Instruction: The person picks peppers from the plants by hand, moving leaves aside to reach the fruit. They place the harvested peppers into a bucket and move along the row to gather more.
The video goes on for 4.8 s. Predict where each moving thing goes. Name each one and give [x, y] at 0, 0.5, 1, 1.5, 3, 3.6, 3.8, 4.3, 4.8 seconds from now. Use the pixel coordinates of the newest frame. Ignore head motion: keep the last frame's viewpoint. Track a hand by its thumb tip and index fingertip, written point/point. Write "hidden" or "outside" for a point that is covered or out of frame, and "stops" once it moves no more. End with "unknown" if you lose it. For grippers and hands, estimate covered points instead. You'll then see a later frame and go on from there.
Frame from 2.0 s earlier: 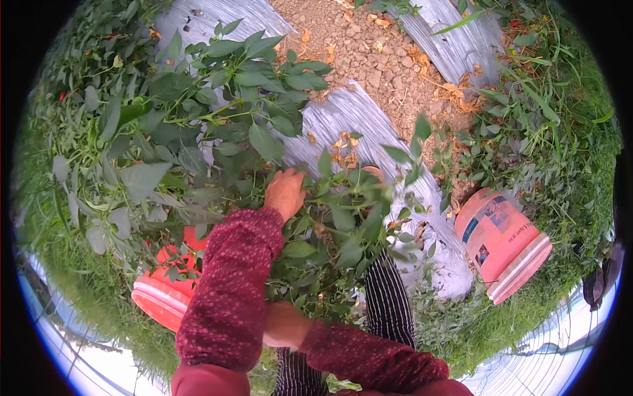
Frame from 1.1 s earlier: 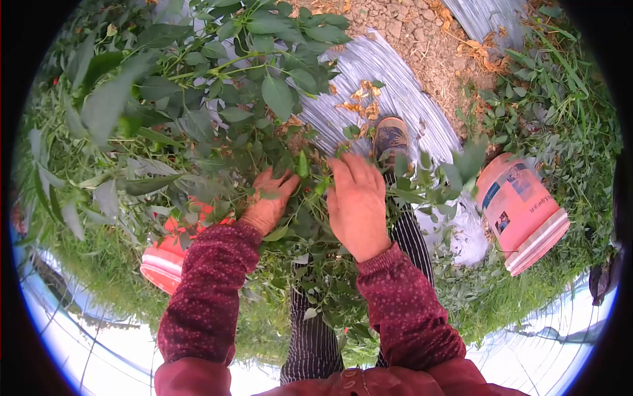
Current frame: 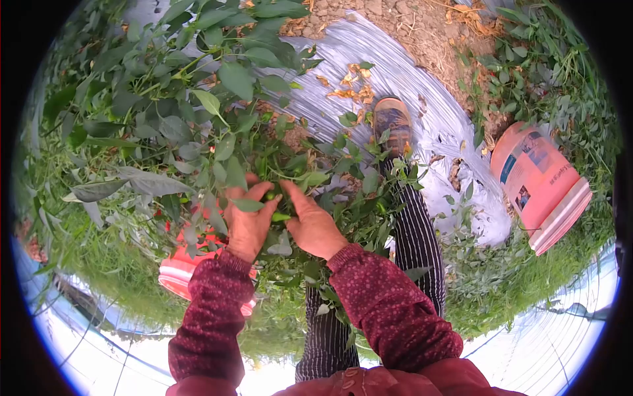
handful of green peppers: [269, 198] [283, 177] [302, 167] [318, 159] [276, 71] hidden hidden hidden hidden
low leafy pepper plant: [312, 203] [309, 194] [312, 188] [315, 185] [299, 186] [300, 191] [304, 191] [293, 194] [292, 195]
left hand: [274, 201]/[268, 187] [281, 186]/[281, 171] [269, 122]/[266, 122] [312, 167]/[313, 152] [299, 86]/[290, 61] [273, 122]/[254, 109] [273, 135]/[259, 128] [252, 118]/[244, 115] [253, 135]/[246, 122]
right hand: [291, 218]/[292, 182] [288, 230]/[275, 214] [288, 231]/[277, 215] [286, 220]/[283, 199] [292, 235]/[283, 215] [286, 235]/[279, 217] [288, 236]/[280, 219] [288, 235]/[279, 218] [293, 241]/[284, 219]

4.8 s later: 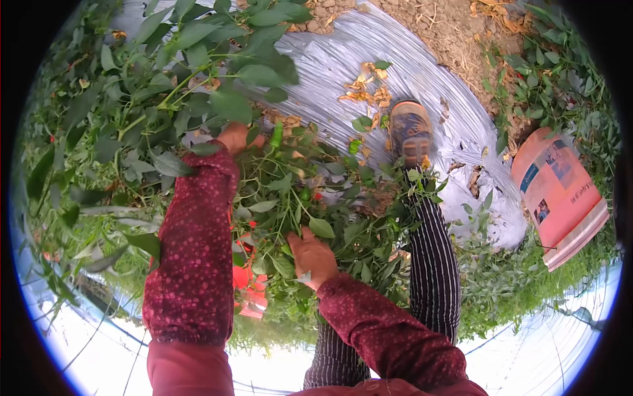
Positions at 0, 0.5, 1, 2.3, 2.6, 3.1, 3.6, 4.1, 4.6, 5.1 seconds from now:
handful of green peppers: hidden hidden hidden [257, 104] [265, 121] [281, 155] [301, 195] [237, 283] [247, 364] [229, 335]
low leafy pepper plant: [302, 208] [304, 207] [302, 205] [306, 208] [314, 210] [326, 215] [323, 214] [363, 266] stops
left hand: [258, 143]/[251, 128] [260, 141]/[256, 127] [255, 149]/[251, 134] [261, 117]/[249, 90] [316, 181]/[307, 164] [303, 210]/[296, 202] [304, 206]/[307, 178] [231, 283]/[229, 208] [270, 376]/[190, 297] [243, 343]/[213, 308]
right hand: [302, 257]/[293, 233] [298, 257]/[290, 233] [298, 257]/[291, 234] [298, 258]/[291, 234] [295, 257]/[289, 240] [293, 251]/[289, 238] [288, 259]/[287, 246] [362, 268]/[357, 206] [344, 381]/[345, 309] [276, 352]/[295, 342]

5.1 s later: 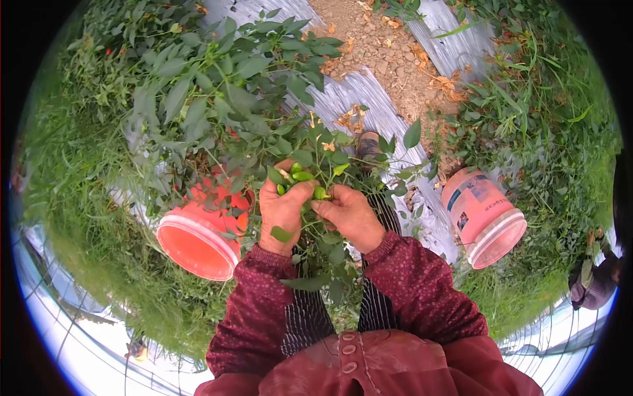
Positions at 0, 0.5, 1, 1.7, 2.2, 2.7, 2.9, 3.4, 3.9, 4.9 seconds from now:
handful of green peppers: [299, 181] [271, 202] [231, 205] [224, 217] [194, 242] [188, 261] [190, 261] hidden hidden hidden
tall leafy pepper plant: [232, 94] [232, 94] [232, 94] [232, 94] [232, 94] [232, 94] [232, 94] [232, 94] [226, 108] [223, 153]
left hand: [308, 183]/[299, 163] [269, 192]/[268, 178] [225, 197]/[228, 181] [221, 211]/[218, 198] [201, 243]/[198, 232] [192, 265]/[188, 253] [193, 267]/[186, 258] [204, 271]/[203, 260] [178, 201]/[176, 192] [195, 204]/[194, 187]
right hand: [313, 204]/[320, 205] [286, 219]/[288, 215] [279, 225]/[271, 216] [244, 226]/[250, 221] [258, 247]/[271, 245] [274, 232]/[270, 217] [264, 230]/[258, 212] [197, 153]/[189, 145] [224, 126]/[213, 120] [175, 199]/[158, 183]

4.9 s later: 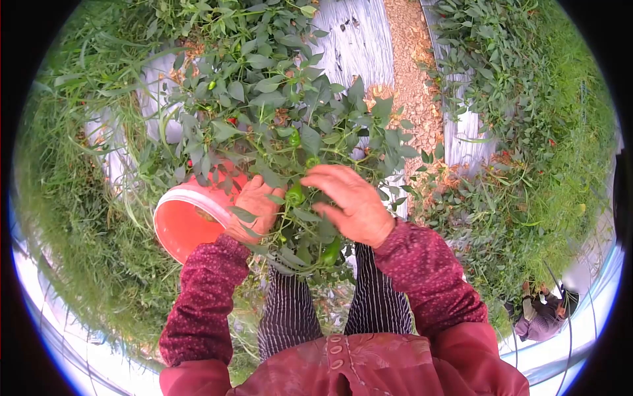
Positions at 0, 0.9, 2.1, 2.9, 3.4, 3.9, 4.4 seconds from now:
green pepper with leafy sprig: [313, 164] [368, 213] [358, 211] [387, 250] [349, 254] [363, 273] [380, 189]
tall leafy pepper plant: [292, 158] [295, 155] [295, 155] [302, 155] [301, 150] [303, 162] [310, 151]
left hand: [274, 202]/[282, 185] [297, 214]/[293, 194] [300, 205]/[296, 194] [307, 193]/[302, 183] [317, 183]/[311, 174] [315, 198]/[309, 189] [314, 225]/[327, 186]
right hand: [319, 204]/[309, 180] [364, 224]/[361, 212] [356, 223]/[342, 206] [379, 267]/[369, 258] [332, 267]/[333, 241] [347, 289]/[345, 278] [363, 192]/[361, 183]

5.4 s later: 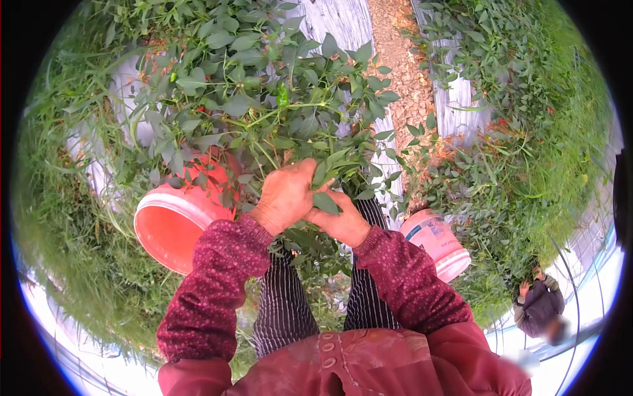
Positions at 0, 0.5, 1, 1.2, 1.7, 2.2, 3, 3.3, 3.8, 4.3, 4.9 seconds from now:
green pepper with leafy sprig: [325, 198] [324, 224] [319, 208] [314, 204] [188, 261] hidden hidden hidden hidden hidden hidden
tall leafy pepper plant: [277, 124] [272, 121] [258, 130] [249, 134] [258, 135] [258, 136] [294, 139] [291, 138] [277, 137] [312, 139] [325, 153]
left hand: [325, 185]/[309, 173] [298, 191]/[290, 174] [310, 205]/[309, 194] [310, 198]/[311, 190] [303, 218]/[298, 205] [295, 231]/[299, 213] [266, 188]/[279, 157] [263, 170]/[261, 156] [261, 187]/[258, 178] [293, 233]/[287, 226] [320, 159]/[316, 137]
right hand: [302, 217]/[301, 211] [313, 231]/[305, 216] [305, 221]/[306, 209] [308, 221]/[304, 206] [189, 269]/[175, 254] [293, 137]/[290, 128] [270, 157]/[264, 147] [274, 160]/[267, 152] [287, 155]/[282, 153] [289, 159]/[284, 158] [271, 193]/[269, 179]

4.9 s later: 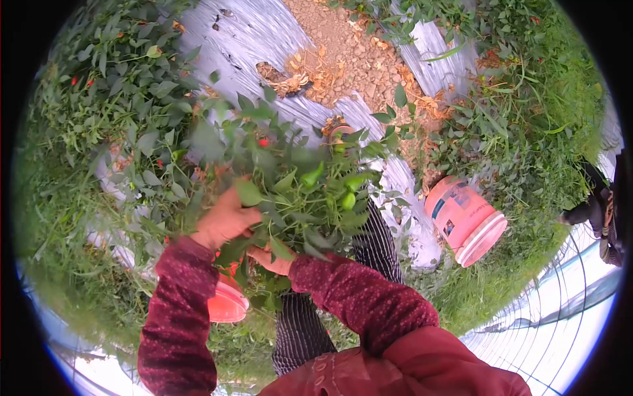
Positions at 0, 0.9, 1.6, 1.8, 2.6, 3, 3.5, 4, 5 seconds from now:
small bunch of green peppers: [347, 200] [347, 200] [376, 293] [389, 208] [360, 251] [400, 209] [334, 209] hidden hidden
tall leafy pepper plant: [277, 193] [280, 213] [292, 215] [292, 213] [307, 223] [294, 221] [288, 216] [269, 218] [231, 189]
left hand: [260, 213]/[257, 185] [270, 253]/[272, 238] [268, 248]/[277, 228] [270, 252]/[278, 232] [268, 251]/[274, 229] [262, 257]/[267, 236] [254, 280]/[261, 264] [257, 278]/[266, 259] [265, 279]/[276, 261]
right hand: [243, 250]/[238, 236] [352, 209]/[344, 206] [388, 306]/[369, 293] [380, 223]/[372, 215] [355, 267]/[350, 248] [395, 211]/[391, 211] [336, 197]/[330, 189] [304, 243]/[290, 226] [259, 222]/[262, 210]

